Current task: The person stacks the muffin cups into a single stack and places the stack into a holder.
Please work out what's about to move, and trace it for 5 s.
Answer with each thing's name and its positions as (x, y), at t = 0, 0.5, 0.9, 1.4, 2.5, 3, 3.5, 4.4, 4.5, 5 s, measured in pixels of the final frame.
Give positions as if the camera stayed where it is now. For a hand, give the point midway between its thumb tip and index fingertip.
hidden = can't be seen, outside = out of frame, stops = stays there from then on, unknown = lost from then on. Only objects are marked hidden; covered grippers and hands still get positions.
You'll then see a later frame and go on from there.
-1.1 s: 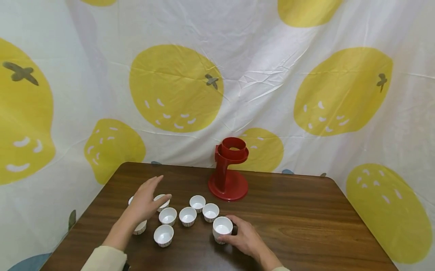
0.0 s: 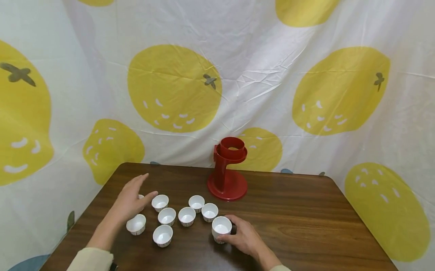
white paper muffin cup: (137, 224) (137, 224) (137, 224) (137, 224) (137, 224) (136, 224) (136, 224) (142, 214) (143, 213) (152, 206)
left hand: (158, 181) (153, 181) (146, 186) (139, 193) (142, 213) (144, 216) (145, 217) (150, 210) (152, 208) (160, 201)

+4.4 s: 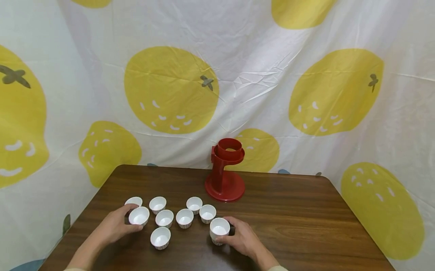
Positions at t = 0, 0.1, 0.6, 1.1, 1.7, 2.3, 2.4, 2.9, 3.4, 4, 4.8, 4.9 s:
white paper muffin cup: (139, 217) (141, 215) (150, 208) (160, 201) (176, 198) (191, 202) (194, 203) (205, 207) (212, 213) (218, 219) (220, 224) (220, 225)
left hand: (148, 212) (149, 211) (158, 203) (168, 196) (183, 194) (196, 198) (198, 199) (210, 203) (216, 209) (220, 215) (222, 221) (222, 222)

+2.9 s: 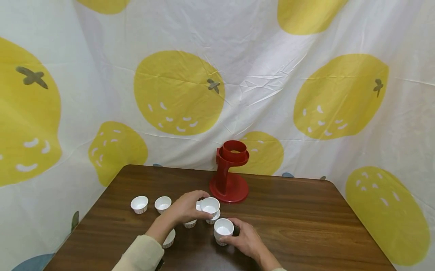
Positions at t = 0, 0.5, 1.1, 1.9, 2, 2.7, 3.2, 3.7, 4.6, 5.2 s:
white paper muffin cup: (209, 207) (217, 213) (222, 219) (224, 225) stops
left hand: (214, 203) (221, 209) (225, 215) (226, 221) (226, 222) (225, 219) (210, 215) (196, 210) (175, 196) (157, 192)

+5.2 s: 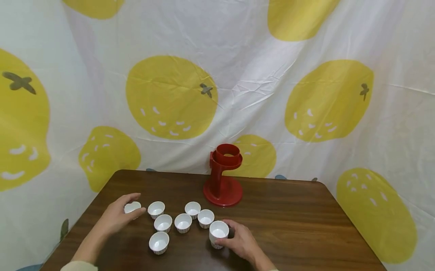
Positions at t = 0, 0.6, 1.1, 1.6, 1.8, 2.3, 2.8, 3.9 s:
left hand: (150, 196) (138, 191) (137, 201) (139, 204) (138, 204) (140, 204) (140, 203) (143, 199)

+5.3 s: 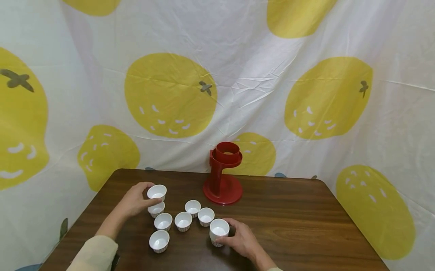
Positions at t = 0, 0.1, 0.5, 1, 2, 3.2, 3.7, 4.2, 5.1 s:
white paper muffin cup: (157, 193) (160, 193) (171, 194) (181, 197) (201, 204) (216, 216) (219, 221) (220, 223) (219, 226)
left hand: (164, 190) (167, 190) (177, 190) (186, 194) (206, 201) (220, 212) (222, 216) (222, 217) (222, 220)

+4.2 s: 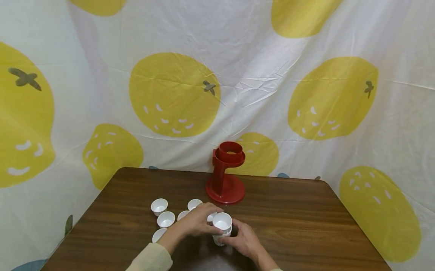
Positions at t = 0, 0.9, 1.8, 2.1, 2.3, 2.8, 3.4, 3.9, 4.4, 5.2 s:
left hand: (225, 217) (225, 219) (225, 219) (224, 218) (222, 217) (215, 213) (201, 206) (185, 204) (169, 214) (166, 229)

